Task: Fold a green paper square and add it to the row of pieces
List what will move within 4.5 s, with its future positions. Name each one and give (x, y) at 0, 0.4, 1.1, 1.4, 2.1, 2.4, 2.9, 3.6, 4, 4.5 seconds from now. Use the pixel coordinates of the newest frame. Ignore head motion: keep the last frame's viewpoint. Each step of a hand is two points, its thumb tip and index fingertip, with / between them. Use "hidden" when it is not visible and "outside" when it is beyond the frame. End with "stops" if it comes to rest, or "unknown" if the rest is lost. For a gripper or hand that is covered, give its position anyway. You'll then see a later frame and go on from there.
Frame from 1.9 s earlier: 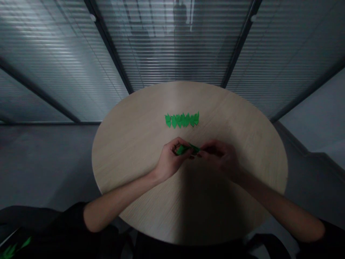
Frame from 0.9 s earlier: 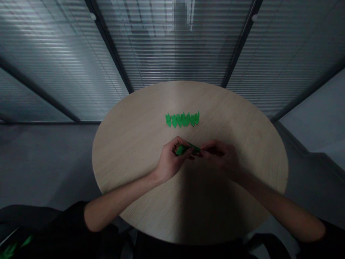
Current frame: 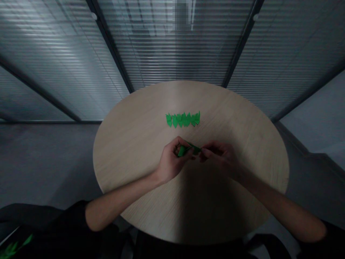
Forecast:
left hand: (195, 150)/(188, 150) (195, 150)/(188, 151) (196, 150)/(188, 150) (196, 150)/(188, 151) (196, 152)/(189, 152) (195, 154)/(190, 151) (194, 157)/(191, 152) stops
right hand: (201, 150)/(201, 152) (200, 150)/(201, 153) (201, 151)/(202, 154) (201, 152)/(202, 155) (198, 154)/(199, 158) stops

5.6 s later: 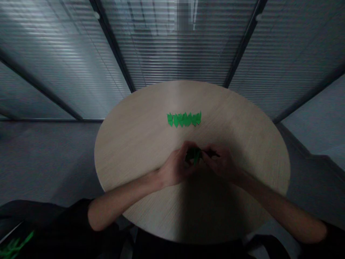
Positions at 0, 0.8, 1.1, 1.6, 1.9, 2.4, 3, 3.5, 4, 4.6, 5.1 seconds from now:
green folded origami paper: (194, 155) (191, 151) (191, 151) (189, 147) (190, 146) (196, 144) (196, 143) (198, 146) (199, 151) (202, 151) (201, 148)
left hand: (198, 165)/(196, 150) (192, 155)/(193, 147) (191, 154)/(192, 147) (189, 150)/(189, 142) (189, 149)/(189, 142) (195, 152)/(195, 143) (191, 148)/(189, 141) (195, 147)/(193, 144) (194, 156)/(194, 153) (195, 153)/(195, 149) (194, 151)/(190, 147)
right hand: (200, 153)/(201, 158) (199, 154)/(195, 156) (198, 154)/(193, 155) (199, 152)/(198, 158) (198, 154)/(195, 155) (204, 148)/(203, 150) (205, 149)/(204, 148) (205, 148)/(203, 139) (199, 155)/(200, 153) (202, 154)/(202, 152) (204, 151)/(204, 151)

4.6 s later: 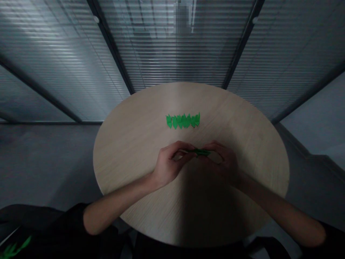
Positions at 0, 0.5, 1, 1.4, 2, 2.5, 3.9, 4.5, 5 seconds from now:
right hand: (201, 156)/(201, 154) (203, 153)/(203, 152) (202, 153)/(203, 154) (202, 154)/(203, 154) (203, 155)/(202, 154) (200, 157)/(199, 157) (198, 155)/(200, 160) (199, 151)/(197, 152) (203, 147)/(201, 143)

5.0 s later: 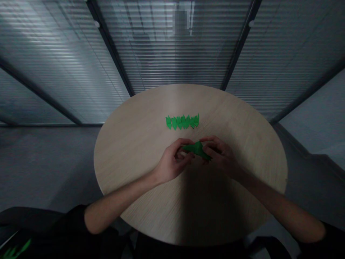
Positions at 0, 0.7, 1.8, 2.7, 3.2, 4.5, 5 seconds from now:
left hand: (195, 155)/(193, 146) (193, 152)/(192, 150) (190, 152)/(190, 153) (191, 151)/(193, 151) (194, 155)/(196, 155) (193, 153)/(192, 145) (192, 152)/(192, 147)
right hand: (203, 147)/(200, 143) (198, 155)/(197, 149) (201, 153)/(200, 150) (203, 151)/(202, 144) (204, 150)/(203, 139) (201, 149)/(203, 149) (203, 147)/(206, 148)

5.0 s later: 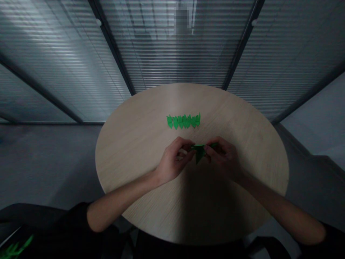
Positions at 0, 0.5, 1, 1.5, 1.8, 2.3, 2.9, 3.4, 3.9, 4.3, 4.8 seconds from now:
left hand: (193, 152)/(193, 147) (189, 148)/(190, 147) (189, 153)/(192, 147) (191, 153)/(192, 146) (191, 148)/(191, 147) (196, 154)/(194, 146) (196, 152)/(195, 145) (197, 154)/(194, 148) (199, 157)/(192, 150) (196, 154)/(193, 152) (195, 155)/(192, 154)
right hand: (204, 147)/(207, 148) (207, 151)/(205, 146) (205, 152)/(204, 144) (204, 151)/(205, 147) (204, 149)/(204, 149) (204, 151)/(198, 149) (204, 153)/(198, 149) (204, 152)/(200, 151) (204, 154)/(197, 151) (203, 155)/(198, 152) (203, 152)/(202, 152)

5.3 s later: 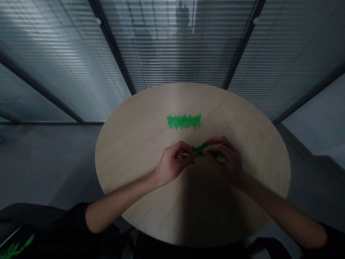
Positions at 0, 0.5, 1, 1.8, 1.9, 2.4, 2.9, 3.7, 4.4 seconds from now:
green folded origami paper: (203, 150) (204, 152) (205, 154) (206, 155) (206, 155) (206, 154) (207, 154) (208, 153) (209, 156)
left hand: (196, 156)/(192, 154) (200, 159)/(194, 155) (199, 158)/(191, 156) (200, 157)/(195, 153) (199, 157)/(195, 153) (200, 160)/(195, 153) (199, 157)/(195, 153) (201, 159)/(195, 150) (201, 157)/(204, 154)
right hand: (206, 152)/(205, 153) (205, 155)/(205, 154) (204, 153)/(207, 155) (204, 153)/(208, 155) (204, 153)/(208, 155) (205, 152)/(209, 155) (206, 153)/(210, 155) (207, 152)/(211, 154) (206, 154)/(208, 155)

